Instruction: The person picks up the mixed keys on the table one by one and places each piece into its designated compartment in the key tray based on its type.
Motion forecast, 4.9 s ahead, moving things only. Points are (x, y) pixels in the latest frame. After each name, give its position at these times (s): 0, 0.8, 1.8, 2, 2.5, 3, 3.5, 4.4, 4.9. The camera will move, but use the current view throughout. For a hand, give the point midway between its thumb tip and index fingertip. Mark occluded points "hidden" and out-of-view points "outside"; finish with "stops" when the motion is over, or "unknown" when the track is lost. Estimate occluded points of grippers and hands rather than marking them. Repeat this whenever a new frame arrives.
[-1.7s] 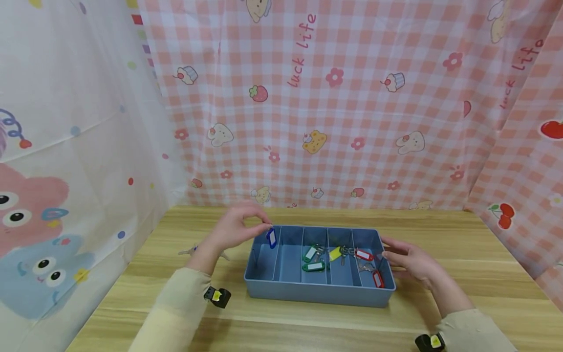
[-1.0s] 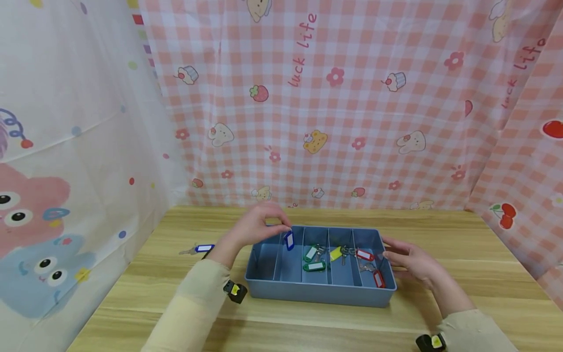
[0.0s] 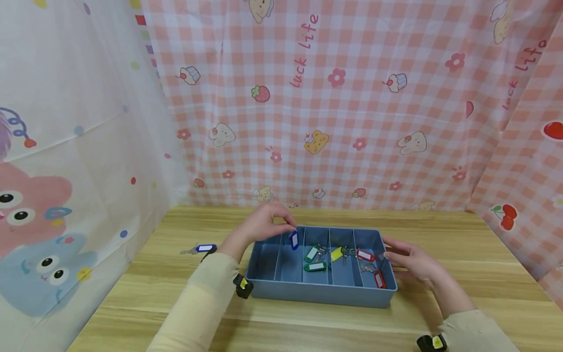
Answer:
key with blue tag: (294, 240) (289, 254) stops
left hand: (293, 226) (288, 230) (264, 229) (258, 227) (243, 223) (234, 223) (227, 229) (213, 231) (205, 228)

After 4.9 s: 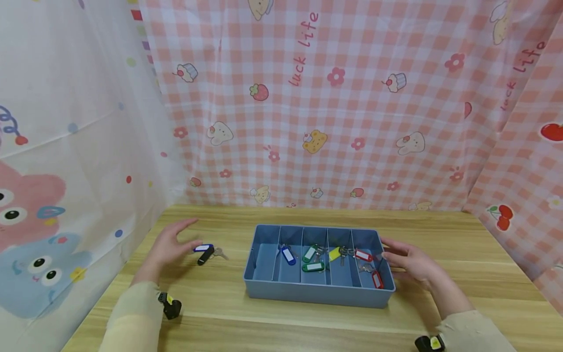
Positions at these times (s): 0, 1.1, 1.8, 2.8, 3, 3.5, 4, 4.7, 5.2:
left hand: (202, 228) (197, 235) (199, 241) (202, 248) (202, 248) (201, 247) (200, 241) (203, 236) (209, 233)

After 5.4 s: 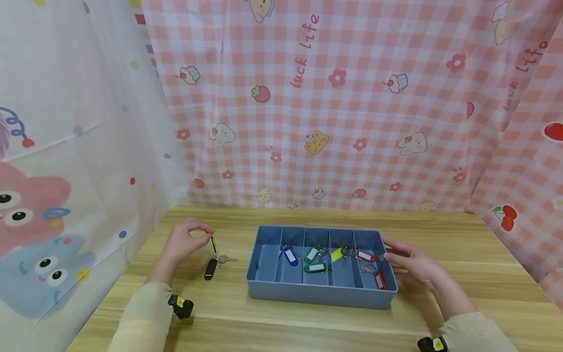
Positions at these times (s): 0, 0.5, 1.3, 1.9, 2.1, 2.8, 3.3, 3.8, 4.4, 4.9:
key with blue tag: (213, 243) (224, 240) (247, 242) (263, 245) (268, 246) (284, 250) (287, 253) (288, 262) (291, 269) (291, 269)
left hand: (214, 231) (225, 228) (248, 228) (264, 230) (270, 231) (286, 236) (289, 238) (291, 236) (285, 234) (275, 231)

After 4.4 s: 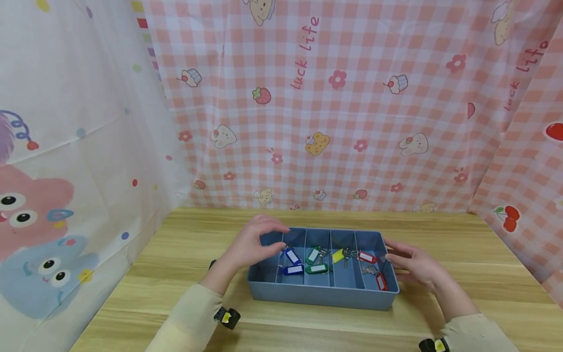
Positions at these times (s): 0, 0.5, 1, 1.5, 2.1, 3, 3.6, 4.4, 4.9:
left hand: (286, 235) (276, 232) (264, 233) (252, 232) (241, 234) (230, 245) (224, 249) (220, 251) (221, 254)

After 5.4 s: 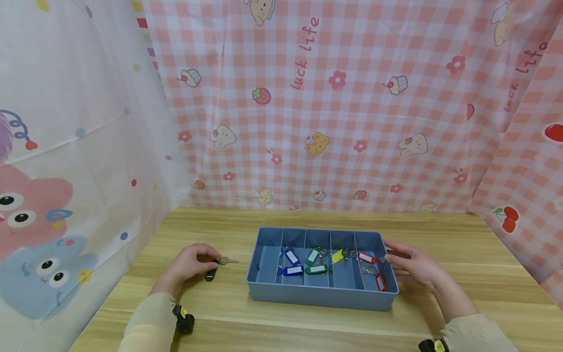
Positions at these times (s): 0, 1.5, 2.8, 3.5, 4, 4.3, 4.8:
key with black tag: (214, 269) (217, 256) (238, 236) (251, 235) (259, 244) (261, 249) (263, 253)
left hand: (221, 257) (220, 240) (240, 222) (254, 220) (264, 229) (267, 233) (269, 237)

